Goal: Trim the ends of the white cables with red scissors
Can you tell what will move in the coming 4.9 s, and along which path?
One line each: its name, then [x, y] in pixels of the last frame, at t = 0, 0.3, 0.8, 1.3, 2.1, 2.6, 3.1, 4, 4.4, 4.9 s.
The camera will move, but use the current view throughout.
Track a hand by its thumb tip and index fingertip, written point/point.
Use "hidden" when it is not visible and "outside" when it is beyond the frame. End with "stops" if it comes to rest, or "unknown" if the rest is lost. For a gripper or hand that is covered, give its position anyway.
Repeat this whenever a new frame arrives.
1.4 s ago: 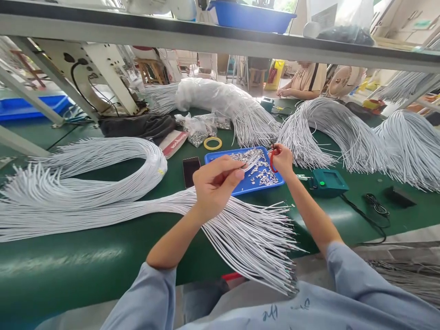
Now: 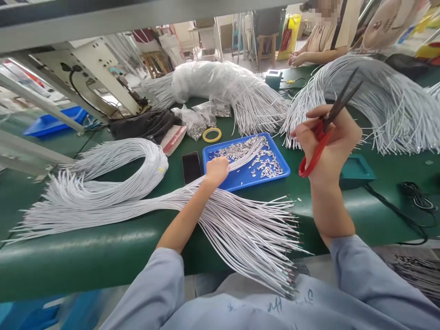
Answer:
red-handled scissors: [324, 128] [326, 135] [330, 139] [319, 136] [271, 160] [270, 159] [271, 159] [274, 165] [262, 163] [259, 169]
single white cable: hidden hidden hidden hidden [240, 183] [239, 183] [241, 180] [244, 171] [233, 160] [237, 167]
left hand: [229, 166]/[229, 167] [231, 168]/[227, 166] [232, 154]/[232, 159] [264, 243]/[275, 243] [245, 177]/[249, 177] [246, 177]/[250, 181] [248, 176]/[252, 176] [249, 178]/[251, 175] [234, 168]/[242, 167] [238, 170]/[245, 168]
right hand: [295, 126]/[304, 120] [295, 129]/[303, 123] [301, 129]/[309, 125] [287, 132]/[297, 125] [242, 170]/[255, 156] [241, 174]/[254, 156] [242, 173]/[253, 158] [252, 167]/[252, 159] [248, 166]/[244, 152] [248, 175]/[238, 160]

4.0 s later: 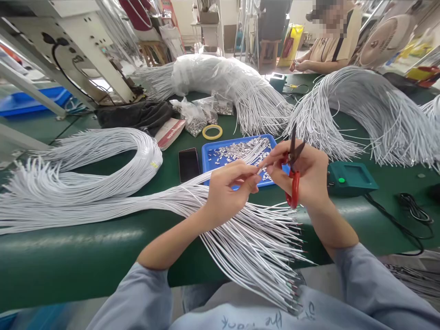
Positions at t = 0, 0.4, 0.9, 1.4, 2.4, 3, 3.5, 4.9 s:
red-handled scissors: [294, 167] [276, 164] [271, 171] [269, 172] [294, 163] [293, 167] [293, 162] [282, 144]
single white cable: [258, 171] [247, 159] [250, 166] [249, 167] [261, 171] [260, 173] [257, 169] [264, 145]
left hand: [262, 179]/[265, 176] [247, 168]/[258, 166] [250, 170]/[259, 169] [250, 171]/[259, 171] [263, 179]/[265, 179] [263, 179]/[266, 181] [261, 174]/[260, 178] [298, 272]/[293, 280]
right hand: [266, 168]/[270, 159] [260, 167]/[257, 151] [258, 176]/[248, 160] [259, 178]/[246, 165] [263, 172]/[269, 156] [263, 172]/[268, 161] [263, 168]/[271, 156] [273, 141]/[268, 132]

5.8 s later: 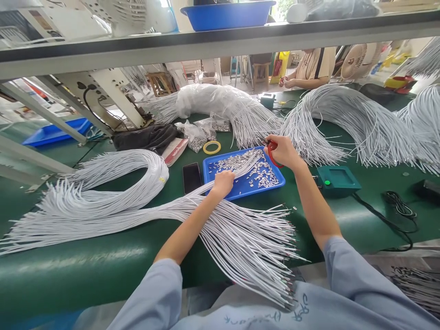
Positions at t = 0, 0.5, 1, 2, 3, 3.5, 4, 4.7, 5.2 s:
red-handled scissors: [271, 152] [283, 142] [268, 161] [267, 166] [268, 167] [254, 174] [255, 174] [256, 177] [272, 167]
single white cable: hidden hidden [244, 173] [246, 174] [248, 173] [235, 167] [238, 168] [238, 171] [244, 176]
left hand: [237, 181]/[234, 177] [243, 170]/[240, 177] [247, 180]/[252, 180] [251, 179]/[252, 180] [252, 178]/[253, 180] [237, 168]/[241, 170] [240, 170]/[245, 171] [240, 172]/[244, 174] [247, 181]/[246, 183]
right hand: [266, 148]/[262, 144] [275, 138]/[275, 133] [249, 163]/[255, 155] [246, 174]/[253, 163] [249, 172]/[252, 163] [244, 177]/[241, 162] [244, 176]/[240, 164] [247, 179]/[239, 167] [252, 173]/[253, 162]

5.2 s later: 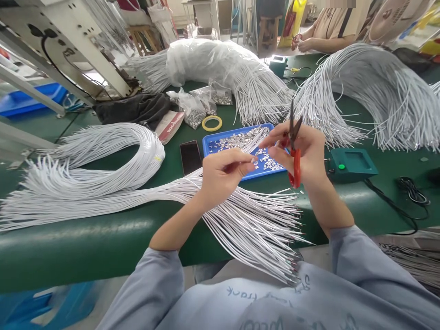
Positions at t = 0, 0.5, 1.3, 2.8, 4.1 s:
red-handled scissors: [294, 147] [289, 160] [286, 165] [274, 140] [308, 116]
single white cable: [256, 158] [259, 163] [261, 163] [260, 139] hidden
single white cable: hidden hidden hidden [279, 206] [269, 169]
left hand: [258, 164]/[257, 166] [264, 168]/[266, 171] [268, 168]/[257, 170] [280, 209]/[278, 212] [270, 173]/[272, 179]
right hand: [265, 154]/[269, 139] [260, 162]/[264, 148] [262, 167]/[268, 158] [273, 141]/[267, 136] [285, 114]/[290, 107]

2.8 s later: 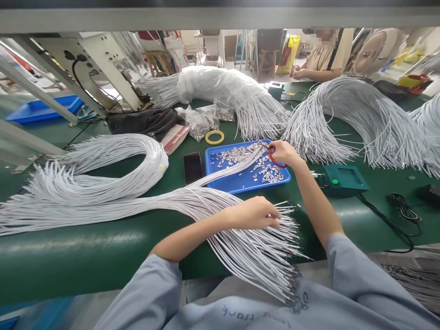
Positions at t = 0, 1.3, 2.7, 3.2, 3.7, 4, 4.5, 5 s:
red-handled scissors: [273, 155] [301, 136] [278, 163] [281, 158] [280, 159] [279, 159] [281, 162] [279, 163]
single white cable: [278, 218] [268, 181] [255, 167] stops
left hand: [278, 221]/[276, 224] [269, 184]/[270, 190] [265, 176]/[258, 177] [262, 172]/[261, 174] [261, 171]/[261, 178] [263, 171]/[261, 180] [262, 173]/[261, 175] [263, 171]/[259, 176]
right hand: [272, 155]/[266, 151] [282, 133]/[286, 128] [254, 172]/[260, 156] [258, 166]/[262, 153] [256, 169]/[261, 154] [257, 170]/[261, 155] [257, 170]/[262, 157] [259, 166]/[262, 156]

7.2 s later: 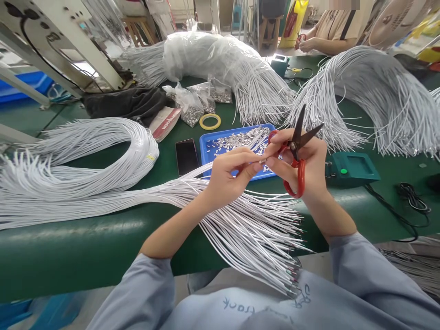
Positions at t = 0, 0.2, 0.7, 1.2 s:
red-handled scissors: [296, 152] [297, 150] [299, 154] [291, 159]
left hand: [265, 167]/[270, 168] [264, 167]/[264, 168] [265, 166]/[259, 169] [262, 159]/[251, 167]
right hand: [263, 164]/[270, 147] [266, 159]/[272, 143] [268, 157]/[274, 145] [265, 160]/[263, 149]

